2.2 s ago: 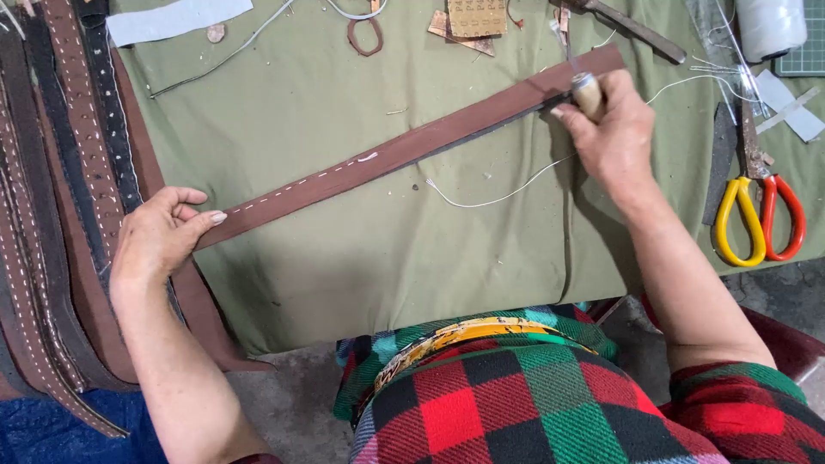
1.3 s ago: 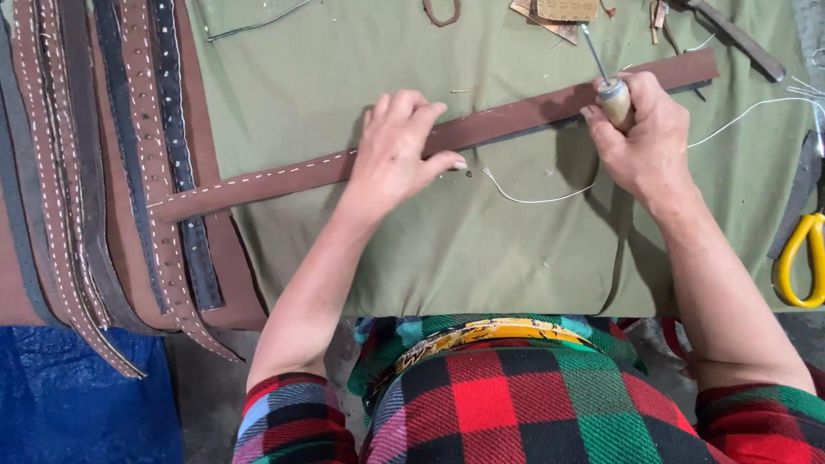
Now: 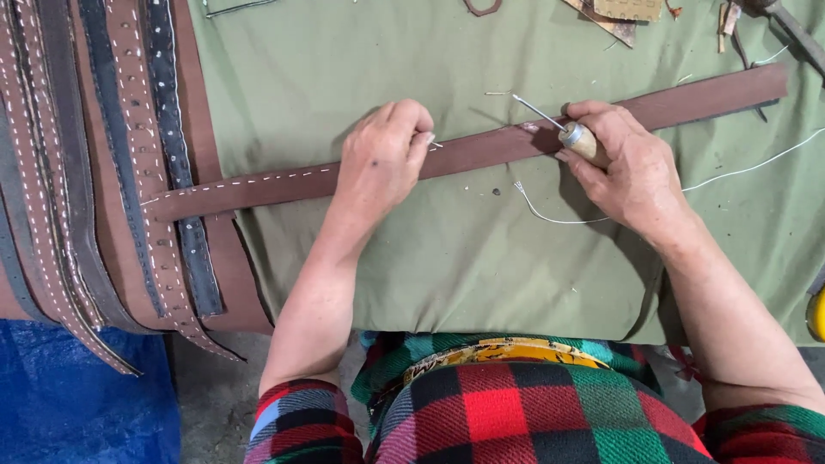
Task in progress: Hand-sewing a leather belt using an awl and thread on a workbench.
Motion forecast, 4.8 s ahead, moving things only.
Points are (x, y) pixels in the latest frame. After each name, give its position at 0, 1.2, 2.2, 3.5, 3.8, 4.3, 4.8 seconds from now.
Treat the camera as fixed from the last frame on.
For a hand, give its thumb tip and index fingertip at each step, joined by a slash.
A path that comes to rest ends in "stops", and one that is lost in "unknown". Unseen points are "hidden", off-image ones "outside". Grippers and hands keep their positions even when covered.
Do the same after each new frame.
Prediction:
brown leather strap with partial white stitching: (470, 152) (480, 153) (455, 171) (487, 255) (513, 294) (519, 301) (541, 308)
wooden-handled awl: (574, 135) (571, 136) (524, 235) (528, 243) hidden hidden hidden
left hand: (412, 137)/(416, 138) (464, 168)/(434, 150) (436, 164)/(442, 157) (473, 236)/(479, 234) (491, 278)/(498, 277) (495, 284)/(502, 284) (509, 294)/(516, 294)
right hand: (567, 158)/(571, 126) (564, 159)/(567, 123) (520, 254)/(515, 227) (511, 253)/(516, 237) (511, 247)/(519, 247) (506, 260)/(514, 257) (626, 296)/(544, 213)

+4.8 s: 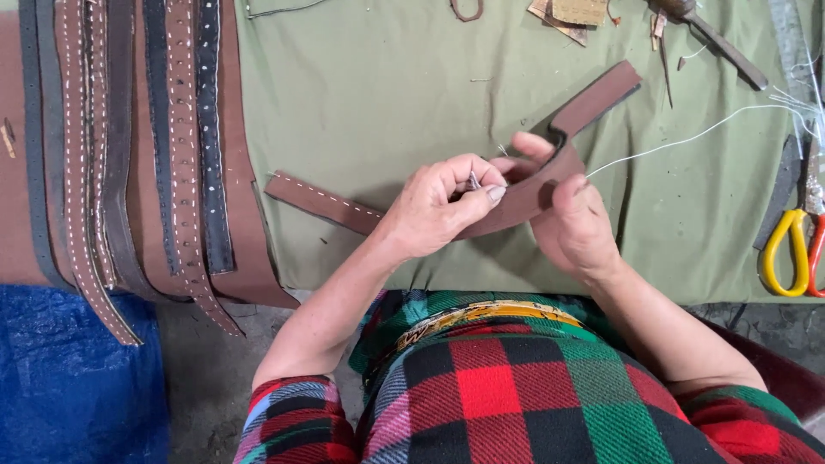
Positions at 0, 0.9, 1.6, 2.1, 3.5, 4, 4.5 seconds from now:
brown leather strap with partial white stitching: (516, 206) (514, 221) (516, 219) (511, 211) (530, 189) (537, 189) (538, 186)
left hand: (490, 193)/(495, 196) (513, 187)/(516, 199) (507, 183)/(507, 210) (503, 177)/(499, 203) (529, 197)/(512, 196) (539, 195)/(519, 196) (545, 183)/(522, 185)
right hand: (578, 177)/(516, 134) (533, 177)/(500, 171) (528, 174)/(500, 165) (525, 169)/(496, 159) (546, 166)/(508, 158) (547, 158)/(513, 151) (545, 151)/(510, 153)

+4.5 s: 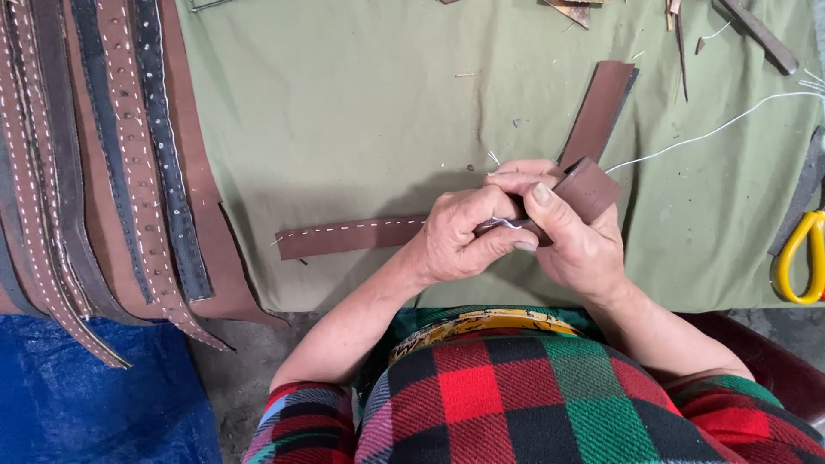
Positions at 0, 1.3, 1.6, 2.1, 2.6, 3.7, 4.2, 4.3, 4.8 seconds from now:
brown leather strap with partial white stitching: (531, 229) (520, 223) (520, 225) (534, 259) (539, 256) (486, 197) (474, 172) (468, 153) (469, 160)
wooden-handled awl: hidden hidden hidden hidden hidden hidden (490, 238) (501, 235) (512, 235)
left hand: (538, 233)/(513, 229) (508, 215)/(494, 220) (508, 210)/(495, 219) (523, 227)/(511, 251) (531, 219)/(514, 247) (471, 211)/(473, 182) (459, 182)/(467, 197) (451, 175)/(461, 185) (455, 179)/(462, 176)
right hand: (538, 189)/(499, 185) (538, 176)/(490, 170) (540, 178)/(489, 172) (542, 210)/(497, 202) (543, 206)/(509, 176) (507, 196)/(494, 212) (485, 238)/(516, 187) (484, 251)/(497, 213) (515, 241)/(503, 220)

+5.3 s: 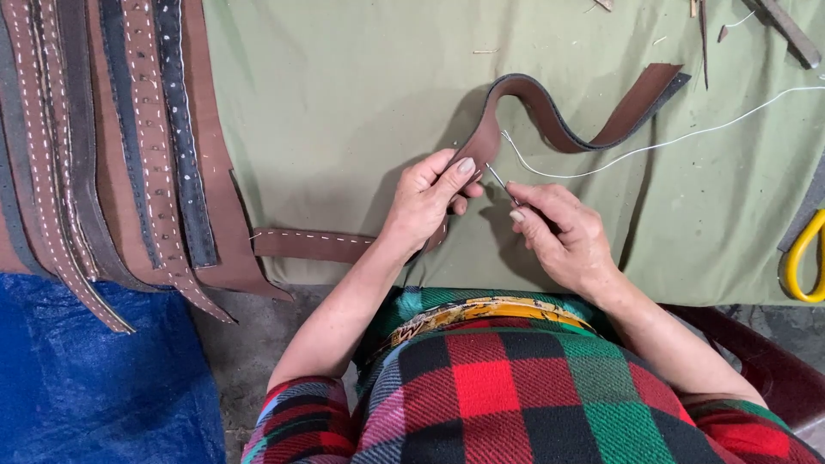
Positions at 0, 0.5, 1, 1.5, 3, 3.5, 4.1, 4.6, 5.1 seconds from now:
brown leather strap with partial white stitching: (483, 142) (483, 142) (485, 142) (484, 145) (518, 197) (518, 212) (527, 187) (534, 187) (544, 196)
wooden-handled awl: (520, 206) (515, 194) (509, 185) (532, 225) hidden hidden hidden hidden hidden
left hand: (470, 160)/(477, 159) (468, 163)/(475, 163) (471, 163)/(476, 165) (474, 170)/(476, 169) (537, 227)/(511, 153) (505, 172)/(505, 205) (503, 168)/(510, 184) (512, 165)/(518, 177) (532, 168)/(532, 185)
right hand: (519, 211)/(513, 190) (513, 210)/(511, 185) (519, 206)/(511, 188) (520, 205)/(503, 189) (546, 140)/(500, 136) (527, 163)/(487, 150) (535, 135)/(493, 118) (550, 140)/(499, 132) (566, 146)/(501, 132)

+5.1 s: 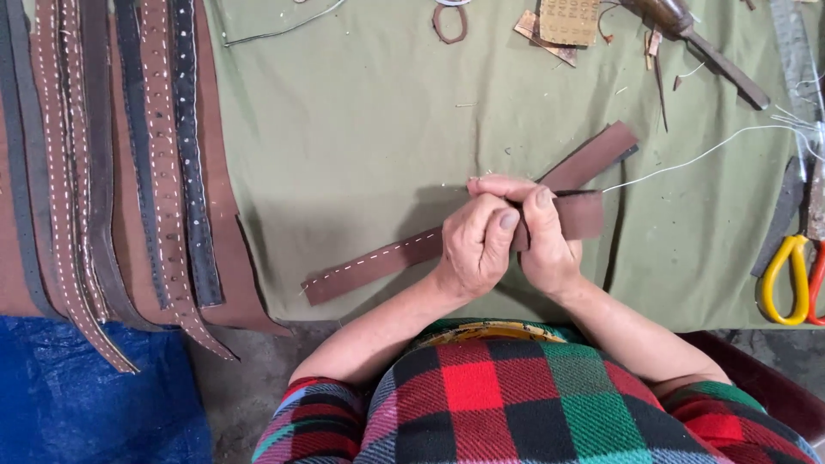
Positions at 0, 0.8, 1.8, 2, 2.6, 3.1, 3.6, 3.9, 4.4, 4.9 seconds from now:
brown leather strap with partial white stitching: (521, 235) (510, 234) (493, 42) (492, 42) (499, 45) outside outside outside outside outside
wooden-handled awl: hidden hidden hidden hidden hidden (473, 57) (508, 29) (495, 56) (496, 59) (489, 41)
left hand: (508, 211)/(511, 224) (497, 226)/(499, 222) (473, 26)/(485, 45) (471, 25)/(483, 61) (477, 25)/(487, 48) outside outside outside outside/(451, 6) outside/(444, 10)
right hand: (536, 191)/(480, 178) (530, 201)/(475, 189) outside/(452, 6) outside/(456, 5) outside/(464, 20) (475, 45)/(473, 73) (493, 38)/(517, 16) (493, 38)/(481, 59) (495, 36)/(476, 63) (490, 43)/(490, 54)

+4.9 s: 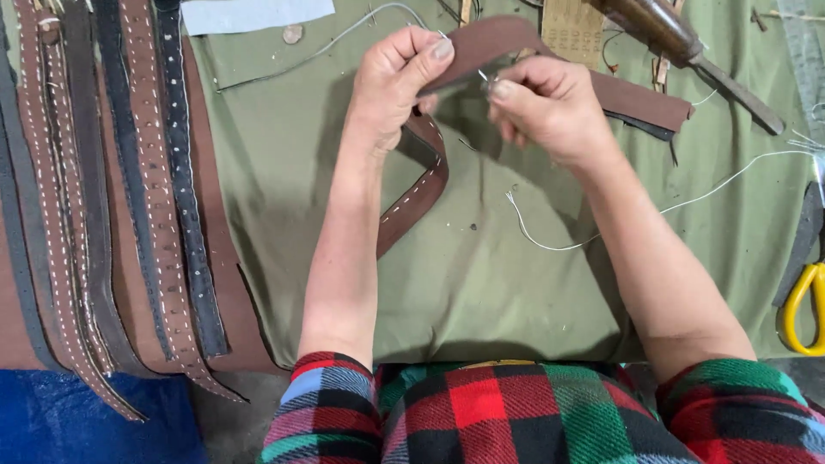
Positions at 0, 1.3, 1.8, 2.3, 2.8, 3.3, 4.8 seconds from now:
length of white thread: (664, 211) (546, 176) (526, 174) (228, 188) (257, 134) (259, 136) (265, 132)
left hand: (449, 47)/(443, 58) (434, 52)/(437, 49) (406, 27)/(404, 30) outside (410, 27)/(404, 35) (388, 13)/outside (435, 45)/(432, 4)

